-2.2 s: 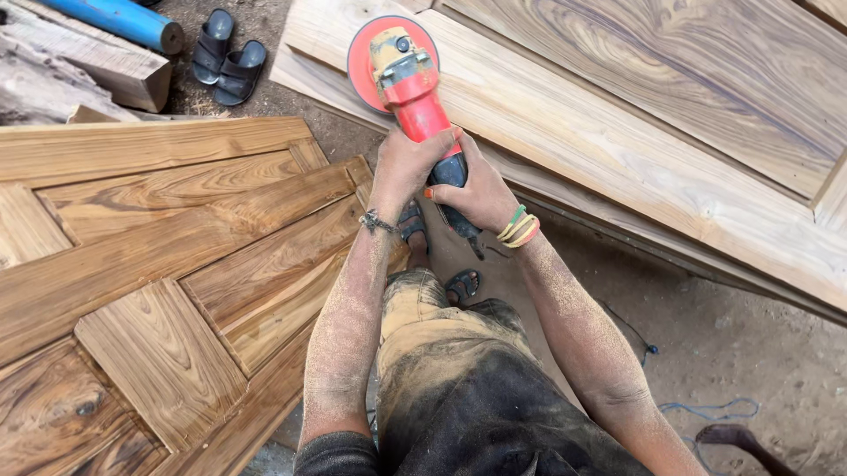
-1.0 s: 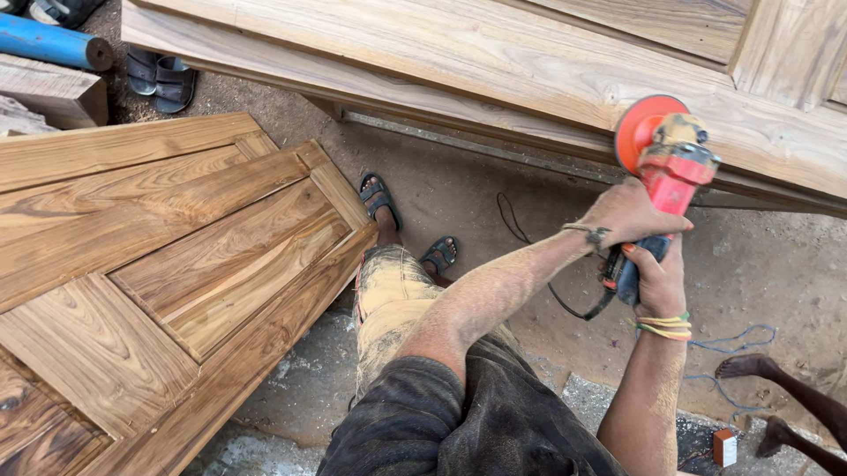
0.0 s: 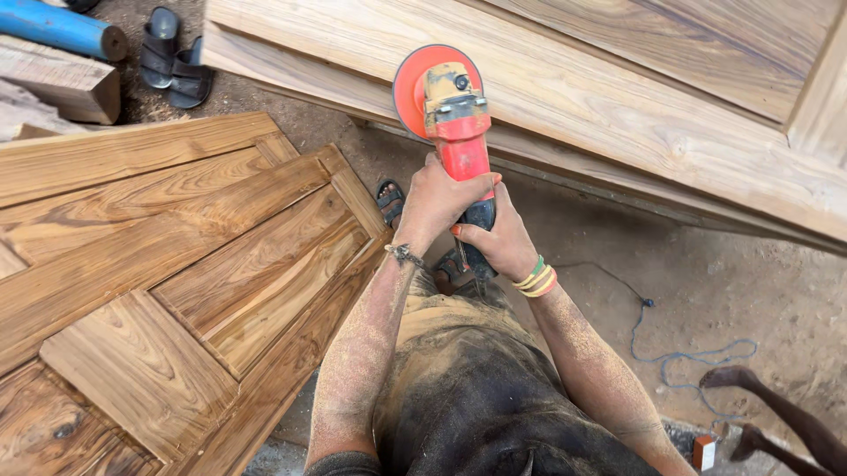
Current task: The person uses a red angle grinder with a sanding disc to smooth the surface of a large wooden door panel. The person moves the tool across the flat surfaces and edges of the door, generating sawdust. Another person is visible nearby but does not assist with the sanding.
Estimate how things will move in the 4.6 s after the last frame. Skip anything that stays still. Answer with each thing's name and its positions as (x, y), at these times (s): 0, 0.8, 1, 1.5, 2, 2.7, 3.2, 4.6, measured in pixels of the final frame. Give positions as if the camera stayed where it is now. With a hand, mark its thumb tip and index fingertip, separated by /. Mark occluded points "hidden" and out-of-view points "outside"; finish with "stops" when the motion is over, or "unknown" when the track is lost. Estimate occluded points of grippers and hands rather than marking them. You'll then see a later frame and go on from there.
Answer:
red angle grinder with sanding disc: (461, 138) (446, 82) (339, 58) (383, 80) (366, 97) (367, 94) (341, 91) (417, 112)
left hand: (496, 180)/(456, 165) (483, 124)/(448, 111) (383, 94)/(367, 92) (428, 107)/(402, 109) (414, 121)/(381, 112) (417, 120)/(378, 118) (387, 115)/(367, 114) (460, 141)/(430, 133)
right hand: (457, 229)/(475, 185) (442, 179)/(451, 140) (374, 157)/(376, 111) (407, 175)/(407, 125) (395, 186)/(393, 136) (400, 187)/(401, 131) (376, 184)/(378, 126) (435, 202)/(445, 149)

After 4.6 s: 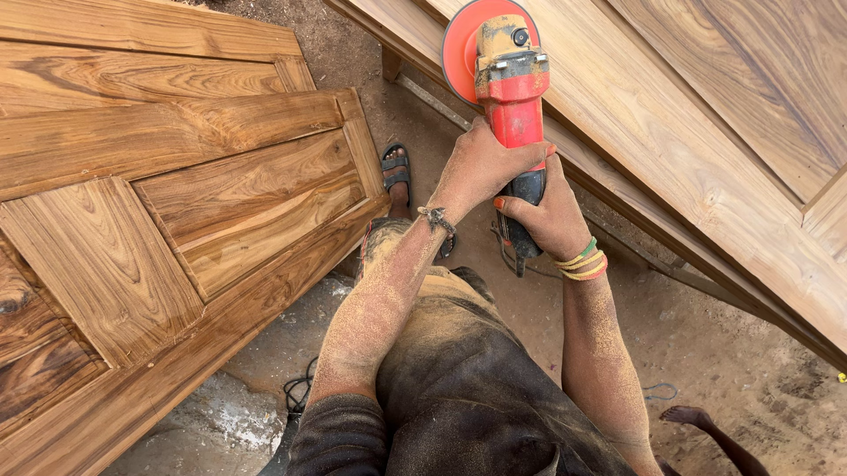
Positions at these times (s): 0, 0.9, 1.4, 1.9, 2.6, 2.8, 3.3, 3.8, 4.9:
red angle grinder with sanding disc: (513, 103) (604, 180) (686, 259) (714, 281) (455, 84) (366, 13) outside (429, 11) (484, 89)
left hand: (550, 151)/(511, 128) (627, 235)/(583, 200) (690, 311)/(640, 265) (706, 330)/(672, 292) (478, 143)/(435, 111) (403, 70)/(374, 49) outside (474, 62)/(419, 37) (518, 134)/(475, 114)
right hand: (500, 204)/(526, 152) (565, 266)/(597, 228) (636, 318)/(660, 292) (655, 331)/(670, 308) (423, 188)/(447, 145) (362, 138)/(388, 82) (348, 88)/(380, 16) (428, 131)/(446, 75) (478, 191)/(500, 145)

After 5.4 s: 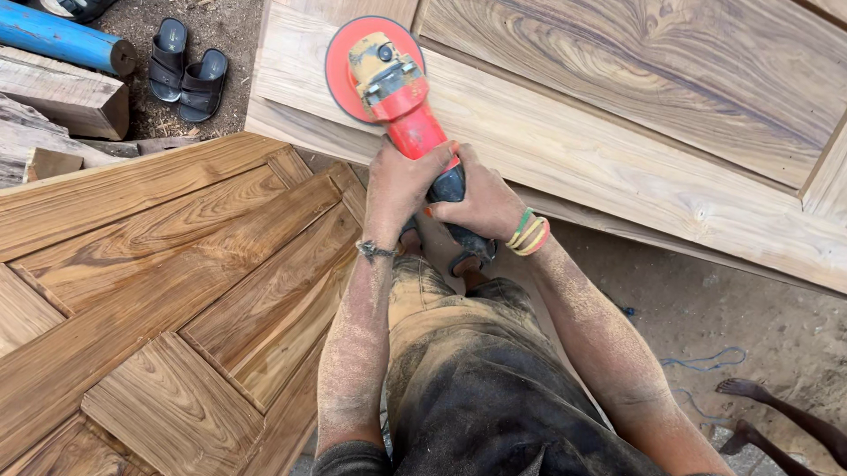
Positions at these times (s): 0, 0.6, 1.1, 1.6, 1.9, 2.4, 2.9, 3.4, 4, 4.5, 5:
red angle grinder with sanding disc: (405, 112) (595, 180) (428, 139) (412, 131) (500, 167) (635, 227) (724, 294) (565, 219) (703, 251) (819, 310) (717, 264)
left hand: (451, 147)/(420, 139) (623, 228)/(569, 192) (469, 179)/(445, 165) (455, 161)/(429, 153) (544, 208)/(502, 188) (665, 277)/(603, 242) (732, 338)/(683, 295) (593, 256)/(560, 233) (736, 289)/(694, 263) (827, 350)/(772, 303) (742, 305)/(684, 274)
right hand: (436, 212)/(451, 151) (568, 259)/(582, 221) (443, 236)/(455, 191) (440, 230)/(461, 170) (507, 264)/(530, 206) (609, 304)/(629, 269) (681, 343)/(696, 319) (569, 304)/(580, 257) (696, 326)/(708, 284) (778, 356)/(789, 332) (696, 332)/(706, 296)

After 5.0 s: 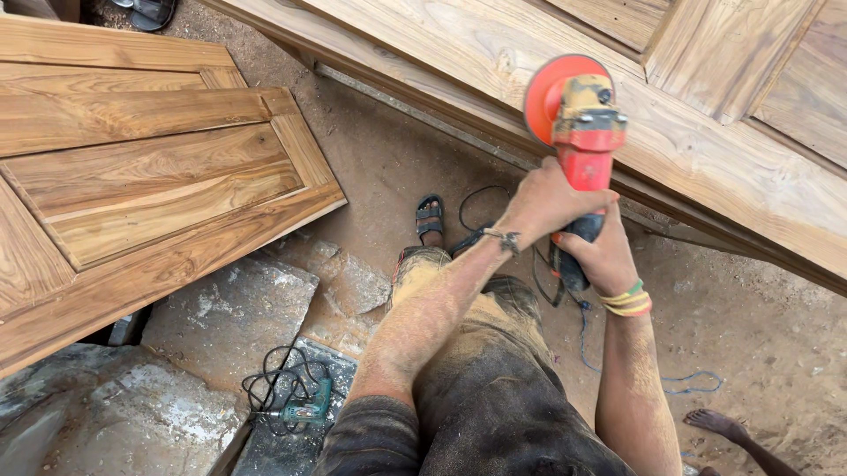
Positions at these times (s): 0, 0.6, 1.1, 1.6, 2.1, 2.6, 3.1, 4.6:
red angle grinder with sanding disc: (586, 151) (571, 167) (671, 217) (725, 253) (800, 303) outside (729, 251) outside
left hand: (610, 198)/(562, 175) (607, 214)/(558, 183) (710, 268)/(647, 233) (762, 308)/(694, 268) (828, 362)/(747, 307) outside/(831, 351) (743, 303)/(676, 261) outside
right hand: (559, 236)/(579, 196) (560, 262)/(587, 213) (650, 307)/(678, 256) (697, 342)/(730, 297) (755, 379)/(789, 342) (818, 388)/(834, 364) (680, 319)/(700, 286) outside

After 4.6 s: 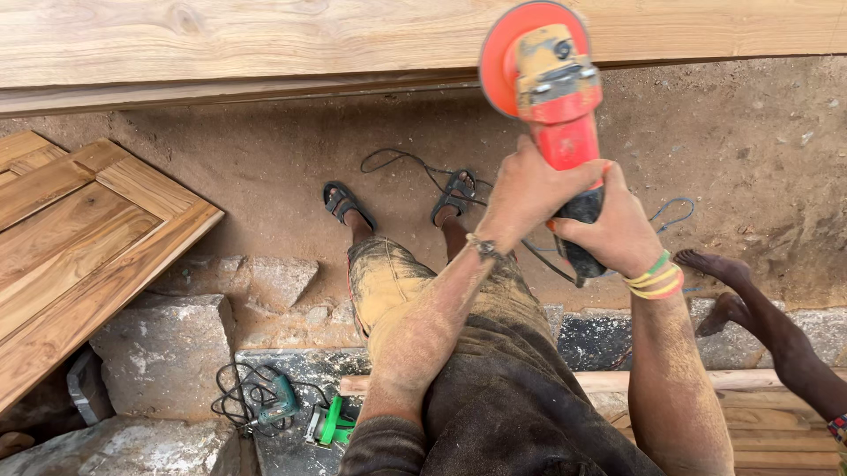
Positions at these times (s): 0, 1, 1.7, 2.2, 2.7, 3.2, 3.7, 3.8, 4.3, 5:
red angle grinder with sanding disc: (562, 120) (295, 185) (459, 118) (547, 67) (352, 53) (213, 64) (207, 52) (241, 51) (439, 43) (612, 34)
left hand: (602, 167)/(550, 148) (336, 235)/(344, 186) (504, 171)/(474, 130) (587, 110)/(531, 81) (401, 85)/(356, 73) (255, 87)/(239, 87) (254, 67)/(244, 67) (284, 67)/(270, 68) (483, 66)/(448, 63) (664, 65)/(613, 60)
right hand: (552, 223)/(590, 174) (589, 242)/(600, 232) (751, 202)/(800, 178) (544, 176)/(565, 110) (378, 145)/(380, 72) (245, 153)/(255, 84) (246, 137)/(247, 58) (277, 137)/(282, 57) (462, 130)/(474, 68) (624, 121)/(635, 70)

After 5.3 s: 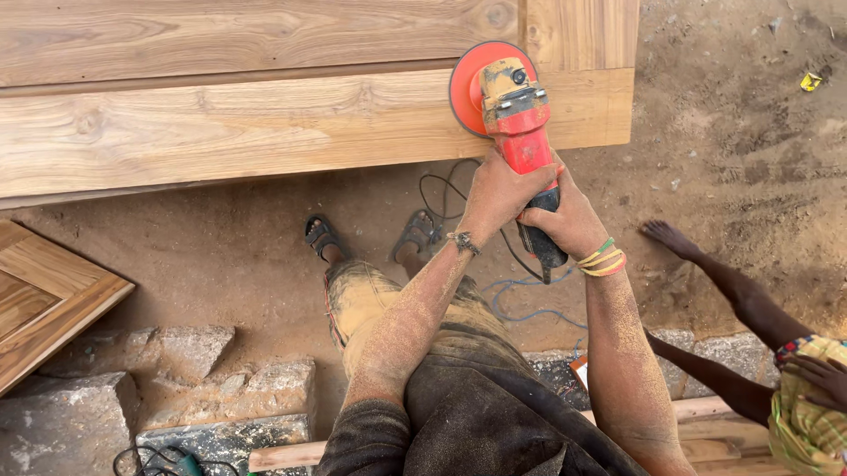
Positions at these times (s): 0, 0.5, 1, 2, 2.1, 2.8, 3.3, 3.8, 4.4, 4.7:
red angle grinder with sanding disc: (523, 134) (589, 149) (337, 159) (338, 154) (379, 152) (584, 170) (541, 159) (262, 162) (300, 153) (436, 131)
left hand: (559, 171)/(523, 154) (615, 194)/(588, 168) (369, 194)/(343, 184) (376, 182)/(351, 169) (415, 184)/(387, 172) (614, 215)/(590, 198) (569, 206)/(545, 184) (299, 195)/(284, 189) (337, 182)/(318, 173) (472, 171)/(451, 158)
right hand: (525, 213)/(541, 163) (570, 225)/(578, 194) (350, 242)/(362, 196) (357, 234)/(371, 172) (395, 236)/(410, 176) (569, 249)/(576, 214) (525, 239)/(530, 209) (278, 242)/(288, 190) (322, 233)/(339, 172) (446, 216)/(461, 172)

